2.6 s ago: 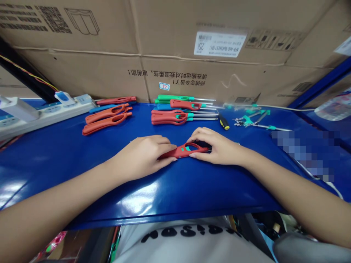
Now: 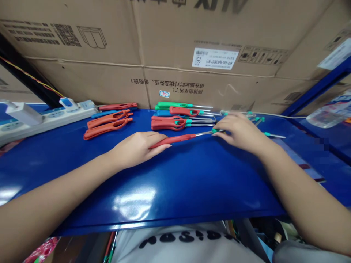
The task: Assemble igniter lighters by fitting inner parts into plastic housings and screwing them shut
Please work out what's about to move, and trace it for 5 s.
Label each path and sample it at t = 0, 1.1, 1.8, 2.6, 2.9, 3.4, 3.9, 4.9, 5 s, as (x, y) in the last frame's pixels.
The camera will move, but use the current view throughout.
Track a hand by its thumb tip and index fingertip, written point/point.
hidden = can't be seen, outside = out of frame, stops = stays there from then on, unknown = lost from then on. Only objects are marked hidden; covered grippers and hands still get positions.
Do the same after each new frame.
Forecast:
red lighter with metal nozzle: (178, 139) (182, 152) (189, 154) (197, 157) stops
black and yellow screwdriver: (219, 128) (219, 128) (224, 123) (157, 142) (190, 123) (201, 125) (203, 128) (206, 127) (206, 129)
small metal screw: hidden hidden (142, 149) hidden hidden (169, 140) (172, 144) (174, 145) (174, 148)
left hand: (169, 148)/(170, 144) (176, 160)/(178, 153) (178, 162)/(182, 149) (162, 165)/(174, 152) (177, 165)/(181, 151) (172, 144)/(172, 145) (173, 146)/(174, 148) (176, 149)/(177, 149) (177, 151)/(178, 152)
right hand: (213, 135)/(213, 134) (196, 152)/(197, 151) (223, 123)/(223, 117) (170, 136)/(167, 136) (207, 115)/(199, 119) (215, 111)/(209, 120) (216, 114)/(211, 121) stops

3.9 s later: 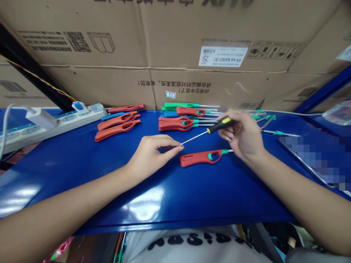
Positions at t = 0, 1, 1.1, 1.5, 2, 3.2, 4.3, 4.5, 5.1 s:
black and yellow screwdriver: (214, 128) (218, 127) (218, 129) (218, 138) (217, 133) (204, 136) (190, 141) (197, 143) (205, 142)
small metal screw: (181, 145) (183, 146) (183, 149) (185, 155) (188, 158) (189, 164) hidden hidden hidden
left hand: (182, 147)/(183, 149) (186, 150)/(186, 150) (186, 152)/(187, 153) (185, 158)/(187, 160) (188, 163)/(191, 165) (188, 172)/(194, 161) (190, 171)/(198, 160) stops
right hand: (227, 113)/(222, 121) (230, 113)/(225, 120) (228, 115)/(223, 121) (225, 123)/(221, 130) (224, 122)/(217, 115) (200, 142)/(204, 110) (191, 134)/(173, 117) (187, 138)/(179, 118) (197, 136)/(190, 118)

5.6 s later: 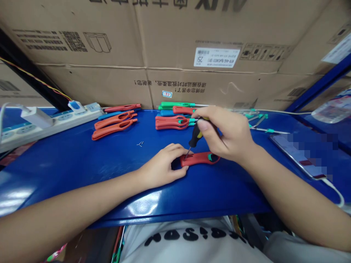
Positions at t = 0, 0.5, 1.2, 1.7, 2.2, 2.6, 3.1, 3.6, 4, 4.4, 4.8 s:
red lighter with metal nozzle: (204, 158) (201, 159) (203, 159) (203, 158) (203, 159) (202, 158) (203, 160) (203, 161) (197, 158) (185, 110) (180, 98)
black and yellow screwdriver: (196, 136) (187, 136) (192, 137) (195, 136) (187, 135) (188, 137) (194, 138) (189, 138) (239, 100) (250, 101) (240, 108)
left hand: (187, 167)/(195, 157) (187, 167)/(195, 156) (187, 168)/(194, 157) (187, 167)/(195, 157) (188, 167)/(196, 157) (187, 167)/(195, 157) (188, 167)/(195, 156) (190, 166)/(195, 158) (179, 165)/(184, 154) (171, 118)/(174, 115) (170, 102)/(171, 101)
right hand: (197, 126)/(185, 115) (192, 132)/(175, 116) (197, 131)/(178, 119) (190, 136)/(180, 117) (194, 127)/(179, 112) (193, 131)/(179, 116) (187, 135)/(178, 124) (190, 133)/(177, 126) (238, 100)/(231, 90) (252, 100)/(249, 95) (236, 112)/(233, 110)

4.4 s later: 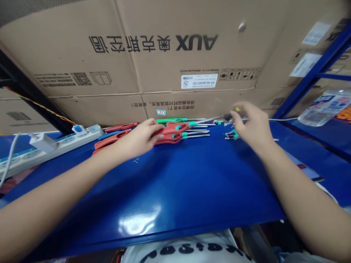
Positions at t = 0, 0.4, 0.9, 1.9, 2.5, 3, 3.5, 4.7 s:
red lighter with metal nozzle: (173, 128) (171, 117) stops
black and yellow screwdriver: (229, 115) (223, 122) (220, 133) (217, 139) stops
red plastic housing half: (121, 127) (121, 127) (121, 127) (121, 127) (120, 127) (119, 126) (123, 117) (174, 161)
red plastic housing half: (121, 129) (121, 129) (121, 129) (121, 129) (120, 128) (119, 128) (123, 118) (173, 164)
left hand: (162, 135)/(166, 132) (163, 120)/(164, 118) (163, 118)/(165, 116) (165, 126)/(165, 121) (144, 119)/(143, 117) (120, 127)/(121, 125) (121, 118)/(123, 119) (174, 168)/(178, 154)
right hand: (232, 114)/(229, 110) (222, 125)/(218, 124) (220, 138)/(216, 132) (215, 143)/(212, 137) (214, 135)/(213, 133) (211, 129)/(219, 138) (209, 131)/(210, 134) (190, 165)/(192, 162)

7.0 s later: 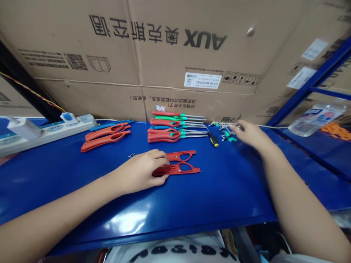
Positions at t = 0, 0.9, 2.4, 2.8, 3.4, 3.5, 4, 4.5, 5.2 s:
metal igniter tube with wires and green collar: (230, 125) (233, 121) (229, 129) (222, 128) (223, 123) (219, 128) (200, 153) (199, 168) (199, 165)
left hand: (165, 175)/(170, 168) (165, 175)/(171, 168) (218, 126)/(217, 125) (221, 126)/(219, 123) (216, 115)/(216, 125) (213, 123)/(212, 128) (177, 156)/(178, 147) (175, 165)/(176, 166) (173, 166)/(175, 166)
right hand: (231, 127)/(233, 130) (235, 122)/(234, 126) (230, 130)/(230, 129) (217, 135)/(216, 136) (226, 124)/(225, 126) (219, 128)/(219, 130) (202, 157)/(200, 156) (201, 170)/(200, 165) (203, 168)/(202, 167)

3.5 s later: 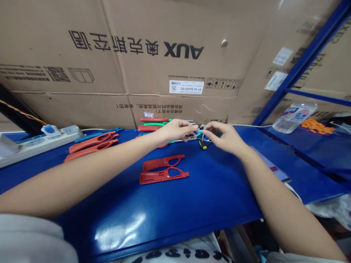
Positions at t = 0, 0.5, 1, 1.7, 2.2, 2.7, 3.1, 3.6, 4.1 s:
metal igniter tube with wires and green collar: (202, 131) (183, 158) (186, 173) stops
left hand: (197, 127)/(198, 132) (160, 163)/(162, 153) (161, 172)/(164, 172) (160, 173)/(163, 172) (162, 172)/(164, 173) (162, 172)/(166, 173) (162, 172)/(166, 173) (162, 174)/(165, 176) (161, 176)/(163, 175)
right hand: (204, 132)/(204, 134) (187, 161)/(186, 160) (188, 175)/(187, 170) (190, 173)/(190, 171) (190, 171)/(192, 172) stops

